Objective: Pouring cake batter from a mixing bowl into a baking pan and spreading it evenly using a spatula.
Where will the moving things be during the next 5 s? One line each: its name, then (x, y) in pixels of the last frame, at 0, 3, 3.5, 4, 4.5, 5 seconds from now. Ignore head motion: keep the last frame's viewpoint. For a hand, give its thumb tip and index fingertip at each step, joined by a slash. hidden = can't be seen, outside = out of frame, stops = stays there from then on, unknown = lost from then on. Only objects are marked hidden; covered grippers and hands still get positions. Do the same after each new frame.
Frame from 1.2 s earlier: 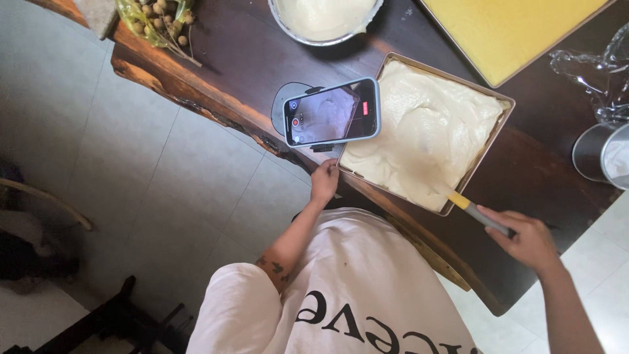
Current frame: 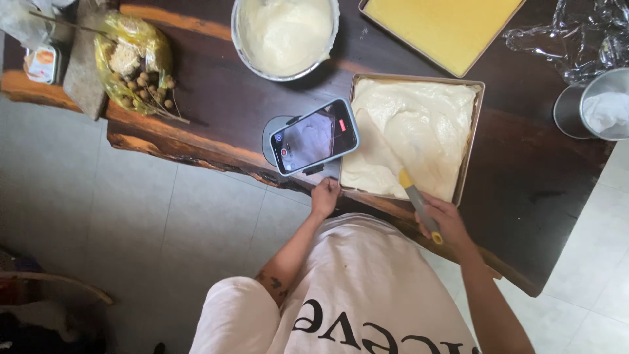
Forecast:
yellow spatula with grey handle: (403, 175) hidden hidden hidden (505, 197) (415, 147)
large steel mixing bowl: (285, 31) (285, 31) (285, 31) (289, 29) outside (423, 18)
square baking pan of pale batter: (412, 140) hidden (514, 191) stops
small round cake tin: (595, 105) (505, 131) (365, 74) stops
left hand: (339, 186)/(338, 186) (424, 147)/(416, 143) (297, 200)/(292, 198) (258, 60)/(249, 55) (312, 0)/outside (349, 16)/(344, 8)

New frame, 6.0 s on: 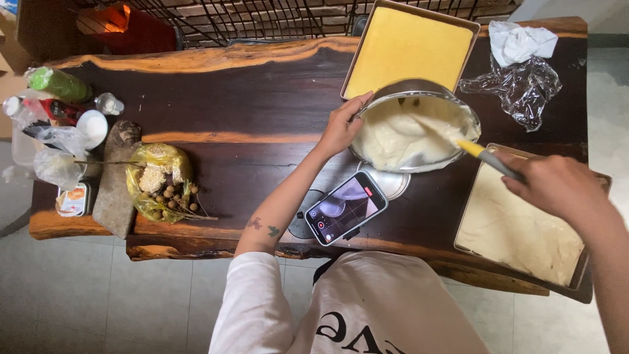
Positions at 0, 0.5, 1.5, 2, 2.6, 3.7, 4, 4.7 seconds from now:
yellow spatula with grey handle: (464, 145) (465, 163) (444, 193) (452, 151) (442, 195) (401, 185) (398, 185) (420, 190)
large steel mixing bowl: (415, 126) (416, 121) (414, 128) (416, 127) (410, 127) (376, 86) (377, 87) (381, 93)
left hand: (357, 119)/(371, 95) (360, 120)/(357, 119) (357, 121)/(354, 122) (358, 120)/(355, 122) (355, 120)/(353, 121) (324, 110)/(324, 102) (326, 108)/(322, 105) (328, 110)/(332, 94)
right hand: (508, 183)/(495, 156) (507, 212)/(502, 178) (491, 229)/(478, 205) (488, 189)/(481, 163) (492, 226)/(474, 203) (428, 200)/(428, 201) (428, 201)/(427, 199) (463, 215)/(453, 202)

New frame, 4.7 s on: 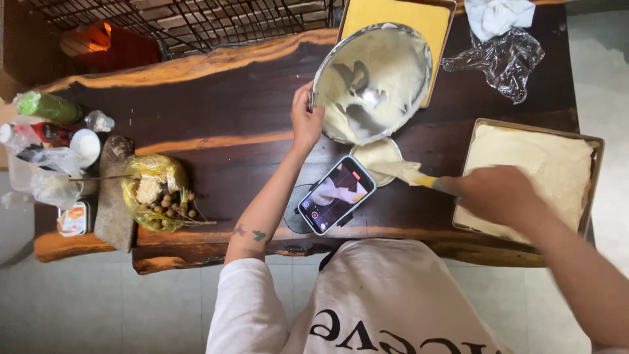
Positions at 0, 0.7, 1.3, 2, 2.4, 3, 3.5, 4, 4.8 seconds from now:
yellow spatula with grey handle: (418, 178) (445, 135) (427, 170) (417, 192) (430, 207) (430, 198) (433, 215) (556, 245) (295, 200)
large steel mixing bowl: (371, 84) (384, 98) (390, 101) (378, 72) (368, 71) (364, 69) (359, 66) (446, 56) (546, 193)
left hand: (318, 108)/(320, 91) (326, 111)/(321, 112) (330, 111)/(328, 110) (316, 101)/(319, 81) (310, 98)/(309, 77) (307, 97)/(306, 75) (303, 94)/(301, 72) (369, 71)/(375, 48) (483, 200)/(476, 188)
right hand: (463, 199)/(453, 186) (477, 161)/(469, 154) (466, 194)/(449, 180) (457, 221)/(437, 198) (472, 234)/(455, 221) (462, 236)/(453, 218) (465, 244)/(455, 246) (584, 314)/(577, 282) (360, 247)/(346, 215)

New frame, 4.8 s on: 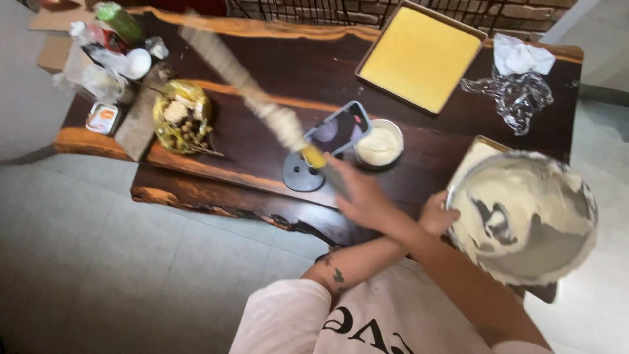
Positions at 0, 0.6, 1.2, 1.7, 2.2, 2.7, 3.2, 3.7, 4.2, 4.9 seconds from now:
yellow spatula with grey handle: (295, 138) (264, 145) (288, 133) (556, 241) (550, 183) (583, 198) (513, 199) (511, 208) (548, 219) (459, 212)
large steel mixing bowl: (522, 217) (489, 243) (471, 209) (460, 171) (485, 167) (496, 156) (489, 167) (500, 165) (519, 158) (519, 157)
left hand: (464, 213)/(460, 202) (427, 228)/(422, 222) (413, 198)/(413, 183) (414, 148)/(425, 139) (444, 143)/(461, 136) (436, 133)/(460, 117) (436, 142)/(450, 133) (439, 143)/(448, 140) (444, 144)/(434, 140) (443, 157)/(439, 152)
right hand: (340, 198)/(336, 166) (307, 189)/(302, 171) (338, 207)/(344, 183) (604, 306)/(598, 264) (595, 232)/(584, 212) (612, 262)/(618, 235) (555, 247)/(549, 215) (544, 261)/(551, 234) (546, 270)/(560, 258) (457, 249)/(449, 240)

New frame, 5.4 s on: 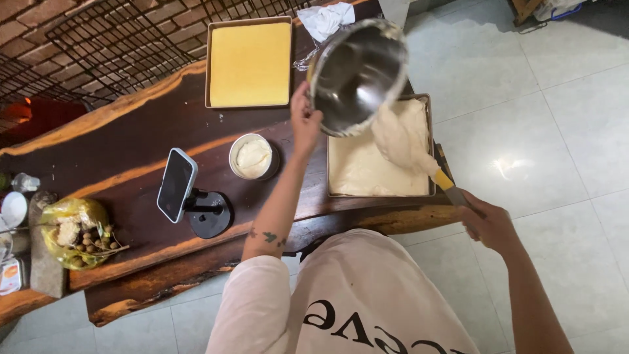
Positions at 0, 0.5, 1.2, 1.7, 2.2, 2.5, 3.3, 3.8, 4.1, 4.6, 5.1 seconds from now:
yellow spatula with grey handle: (434, 171) (418, 176) (404, 143) (395, 165) (397, 148) (391, 180) (384, 126) (420, 71) (425, 100) (439, 111) (439, 119)
large steel mixing bowl: (358, 78) (340, 67) (344, 78) (338, 66) (357, 80) (337, 67) (358, 87) (348, 99) (356, 85) (363, 79) (378, 77)
left hand: (318, 116)/(311, 96) (307, 114)/(299, 115) (315, 120)/(306, 114) (304, 113)/(297, 108) (317, 121)/(308, 119) (307, 116)/(298, 111) (315, 114)/(310, 106) (309, 106)/(307, 100) (313, 97)/(309, 93) (313, 96)/(306, 93) (323, 99)/(314, 99)
right hand: (461, 209)/(460, 192) (441, 208)/(442, 193) (429, 186)/(430, 166) (419, 201)/(412, 187) (413, 189)/(398, 180) (412, 214)/(403, 224) (428, 164)/(421, 143) (476, 95)/(463, 80) (467, 125)/(464, 111) (479, 140)/(476, 122) (469, 155)/(470, 139)

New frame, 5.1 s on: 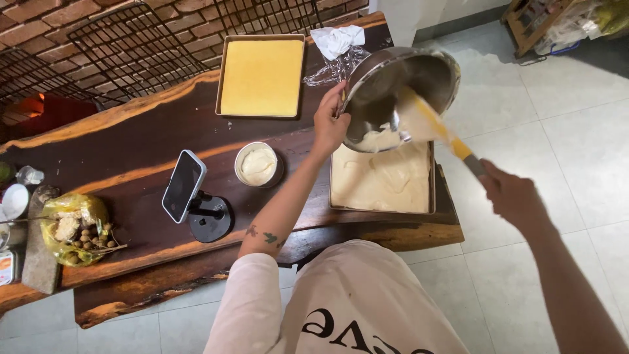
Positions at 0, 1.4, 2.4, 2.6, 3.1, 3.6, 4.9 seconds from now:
yellow spatula with grey handle: (454, 143) (425, 188) (457, 152) (452, 159) (424, 186) (438, 181) (444, 199)
large steel mixing bowl: (398, 99) (353, 77) (336, 106) (339, 100) (359, 89) (346, 79) (282, 79)
left hand: (343, 117)/(334, 117) (313, 118)/(306, 118) (285, 113)/(282, 111) (288, 110)/(285, 106) (311, 106)/(309, 102) (304, 110)/(297, 112) (257, 130)/(242, 124)
right hand: (483, 179)/(483, 164) (449, 228)/(449, 211) (498, 187)/(496, 168) (489, 192)/(487, 174) (455, 217)/(453, 199) (468, 219)/(468, 201) (471, 238)/(468, 218)

